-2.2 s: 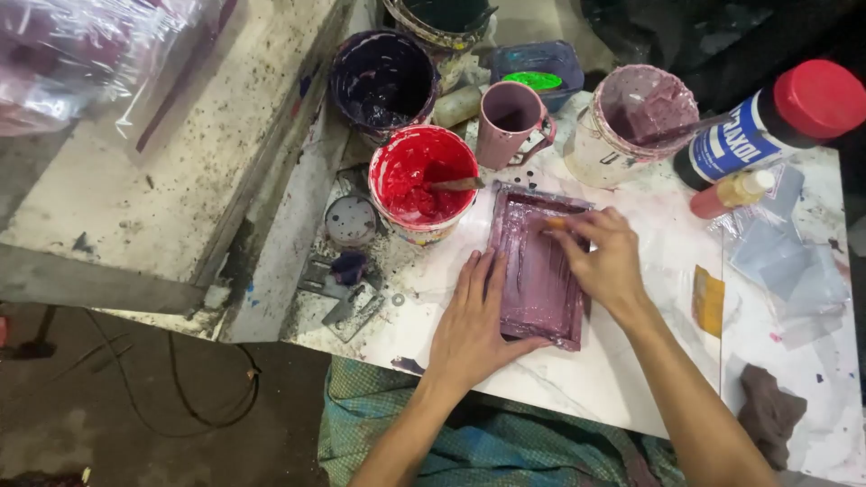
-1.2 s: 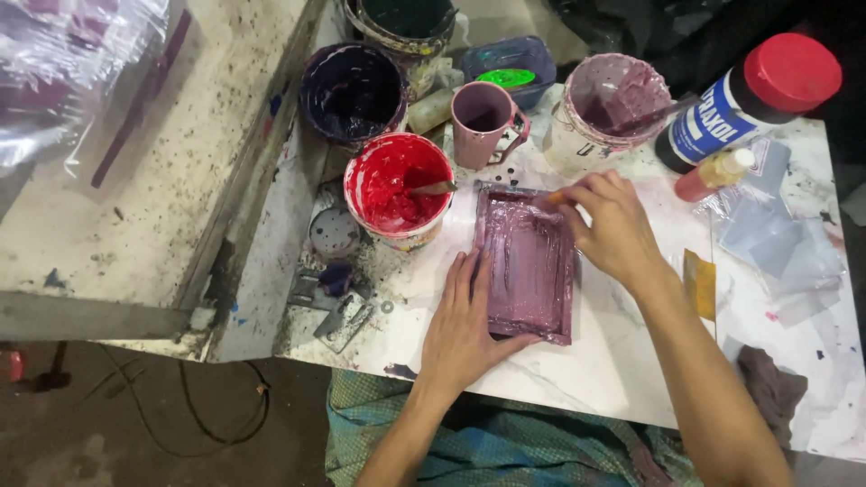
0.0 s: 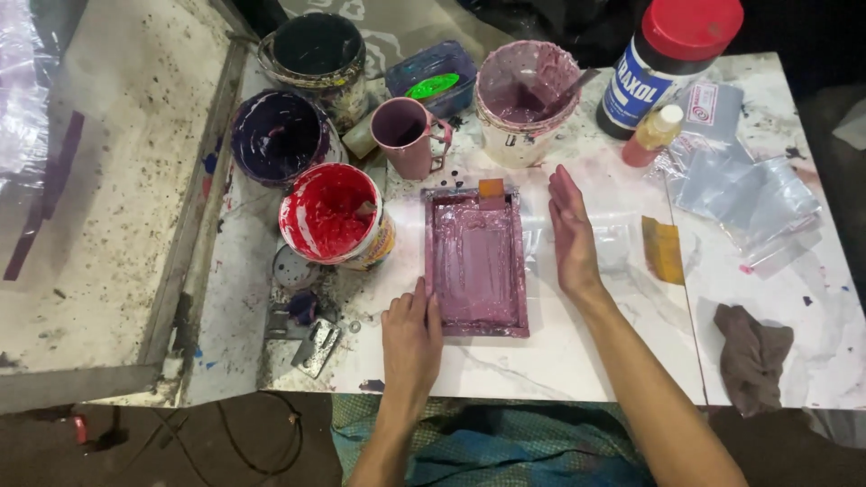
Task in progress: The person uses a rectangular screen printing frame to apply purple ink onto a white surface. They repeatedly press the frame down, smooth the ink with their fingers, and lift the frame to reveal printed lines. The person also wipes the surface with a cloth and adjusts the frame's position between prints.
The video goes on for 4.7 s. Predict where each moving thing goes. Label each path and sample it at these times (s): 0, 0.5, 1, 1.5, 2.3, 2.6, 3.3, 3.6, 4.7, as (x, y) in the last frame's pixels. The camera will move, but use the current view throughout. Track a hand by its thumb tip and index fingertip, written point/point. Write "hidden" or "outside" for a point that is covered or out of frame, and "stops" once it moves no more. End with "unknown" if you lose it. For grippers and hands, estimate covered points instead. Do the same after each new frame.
ink-covered screen printing frame: (475, 262) (462, 257) (458, 249) (533, 275) (523, 268) (515, 270) (507, 268) stops
small orange squeegee: (491, 192) (491, 192) (491, 192) (491, 192) (491, 192) (491, 192) (480, 229) (479, 283) (477, 311)
left hand: (437, 298)/(426, 282) (417, 300)/(416, 292) (409, 300)/(413, 289) (488, 312)/(475, 281) (493, 312)/(466, 282) (520, 337)/(463, 277) (530, 339)/(466, 279) stops
right hand: (562, 214)/(563, 165) (563, 212)/(558, 167) (641, 210)/(626, 160) (598, 307)/(591, 283) (580, 303)/(577, 278) (589, 265)/(590, 239) (519, 230)/(521, 221) (546, 293)/(515, 273) (530, 314)/(521, 297)

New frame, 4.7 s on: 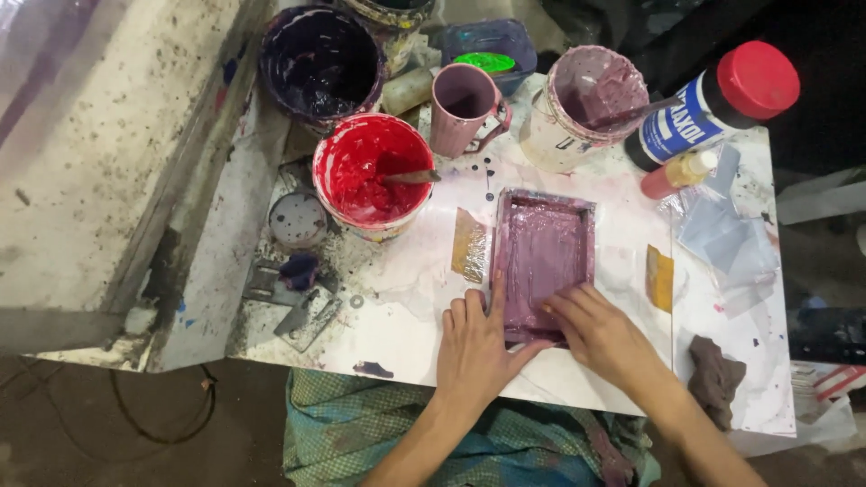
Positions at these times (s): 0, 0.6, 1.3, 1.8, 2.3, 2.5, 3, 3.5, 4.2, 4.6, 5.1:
small orange squeegee: (547, 311) (547, 318) (568, 280) (556, 311) (536, 316) (544, 254) (552, 305) (572, 235) (575, 231) (586, 212) (692, 225)
dark brown cloth: (714, 380) (714, 380) (714, 380) (714, 380) (714, 380) (714, 380) (714, 380) (714, 380) (714, 380) (714, 380) (674, 398)
left hand: (552, 342)/(498, 272) (553, 350)/(500, 275) (554, 351)/(500, 274) (553, 352)/(502, 274) (552, 350)/(502, 273) (556, 352)/(504, 272) (553, 346)/(500, 272) (555, 346)/(501, 272) (556, 344)/(502, 270) (557, 345)/(501, 270) (461, 348)/(519, 314)
right hand: (553, 318)/(547, 300) (557, 320)/(548, 312) (567, 286)/(566, 282) (555, 318)/(551, 314) (534, 315)/(529, 314) (535, 256)/(533, 254) (556, 304)/(544, 307) (565, 239)/(566, 231) (570, 236)/(570, 222) (579, 219)/(581, 172) (664, 424)/(676, 403)

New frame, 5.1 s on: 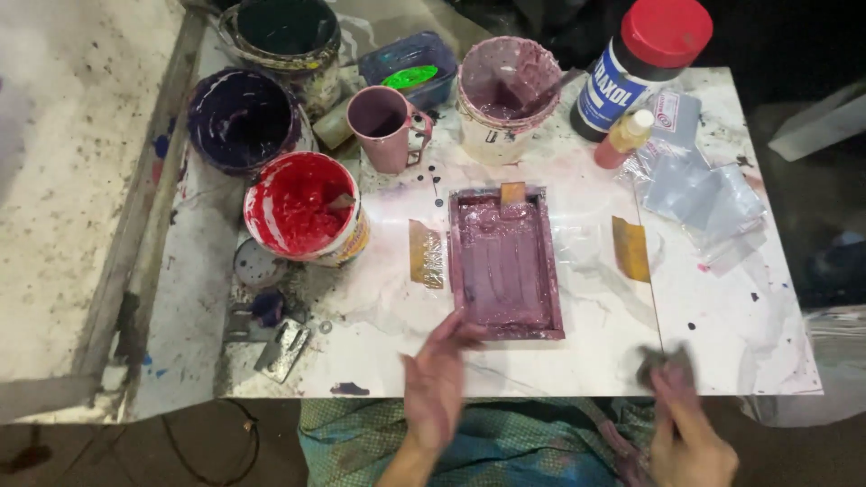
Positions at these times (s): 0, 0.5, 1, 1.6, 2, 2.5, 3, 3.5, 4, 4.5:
ink-covered screen printing frame: (505, 264) (505, 264) (505, 264) (505, 264) (508, 264) (515, 264) (487, 239) (590, 302) (622, 305) (663, 287)
dark brown cloth: (666, 371) (563, 382) (556, 437) (727, 337) (750, 352) stops
left hand: (400, 357)/(461, 314) (511, 382)/(540, 366) (545, 437)/(569, 419) (465, 358)/(454, 317) (474, 317)/(451, 289) (467, 316)/(456, 296) (429, 300)/(418, 279) (538, 354)/(526, 331) (561, 360)/(539, 325) (606, 331)/(585, 295)
right hand: (655, 399)/(660, 375) (526, 425)/(518, 408) (561, 438)/(544, 409) (666, 312)/(681, 282) (594, 201)/(568, 184) (600, 204)/(574, 181) (670, 231)/(635, 194) (756, 259)/(698, 214) (790, 283)/(762, 244) (755, 367)/(744, 333)

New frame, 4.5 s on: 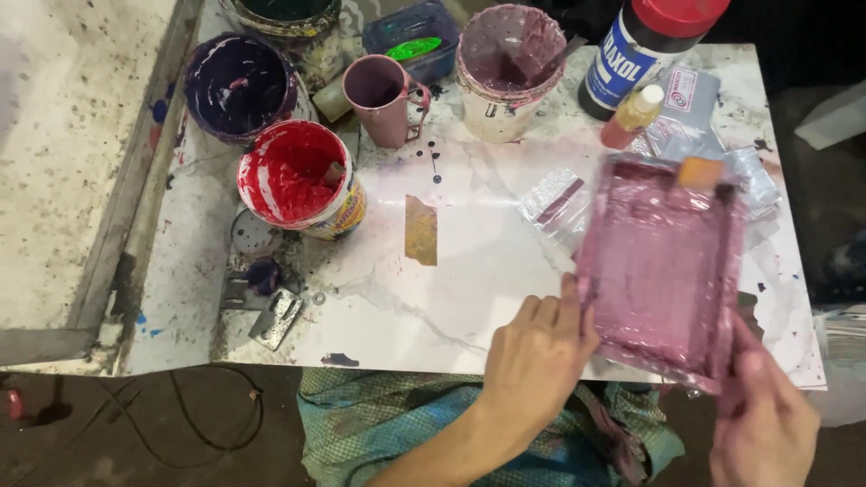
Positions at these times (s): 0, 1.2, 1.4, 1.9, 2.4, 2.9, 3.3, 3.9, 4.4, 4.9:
ink-covered screen printing frame: (659, 271) (646, 270) (699, 269) (730, 283) (757, 295) (725, 275) (625, 239) (552, 248) (541, 248) (540, 247)
clear plastic sheet: (558, 208) (480, 264) (482, 259) (501, 252) (505, 246) (504, 239) (467, 244) stops
left hand: (592, 310)/(574, 273) (421, 293)/(404, 252) (508, 324)/(504, 279) (635, 306)/(640, 252) (622, 283)/(599, 234) (620, 286)/(602, 239) (544, 302)/(545, 254) (412, 283)/(407, 253) (411, 283)/(406, 254) (398, 286)/(404, 257)
right hand: (748, 355)/(739, 321) (703, 347)/(711, 324) (744, 363)/(744, 333) unknown

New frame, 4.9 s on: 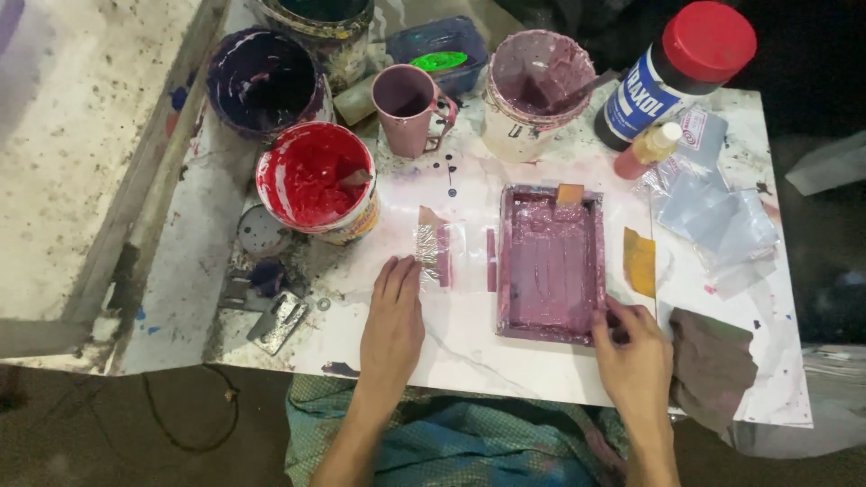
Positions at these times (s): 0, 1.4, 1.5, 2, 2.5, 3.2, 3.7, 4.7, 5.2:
ink-covered screen printing frame: (551, 265) (566, 257) (556, 257) (549, 257) (552, 255) (545, 255) stops
small orange squeegee: (570, 200) (570, 200) (570, 200) (570, 200) (561, 188) (548, 216) (555, 238) (552, 298) (549, 293)
left hand: (411, 295)/(419, 266) (409, 296)/(417, 265) (409, 296)/(417, 265) (406, 296)/(417, 264) (553, 334)/(512, 273) (563, 328)/(515, 264) stops
right hand: (598, 316)/(606, 298) (620, 308)/(623, 294) (608, 305)/(613, 289) (599, 305)/(609, 283) (577, 205)/(573, 173) (567, 227)/(555, 214) (580, 249)/(566, 230) (575, 306)/(555, 296) (568, 295)/(554, 286)

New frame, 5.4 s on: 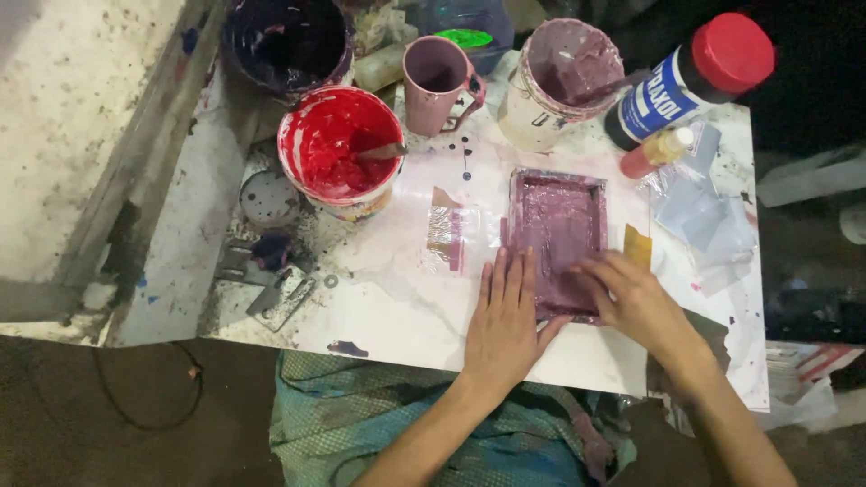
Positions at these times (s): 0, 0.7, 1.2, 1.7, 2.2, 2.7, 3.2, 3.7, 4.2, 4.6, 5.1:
ink-covered screen printing frame: (558, 246) (562, 245) (561, 248) (561, 247) (561, 244) (563, 245) (564, 247) (566, 246) (561, 253) (564, 251) (575, 256)
small orange squeegee: (574, 273) (573, 213) (577, 245) (576, 285) (560, 290) (577, 209) (600, 202) (586, 189) (577, 184) stops
left hand: (574, 319)/(535, 252) (574, 318)/(535, 252) (574, 319)/(534, 251) (575, 320)/(535, 252) (574, 320)/(535, 250) (577, 317)/(536, 250) (575, 318)/(537, 250) (578, 317)/(535, 250) (520, 292)/(507, 242) (431, 258)/(430, 213) (431, 263)/(438, 223)
right hand: (582, 275)/(573, 264) (582, 224)/(574, 212) (582, 250)/(572, 239) (579, 281)/(569, 270) (574, 290)/(559, 279) (582, 217)/(582, 207) (601, 210)/(604, 199) (588, 190)/(576, 183) (534, 278)/(605, 221) (506, 306)/(602, 250) (535, 320)/(624, 252)

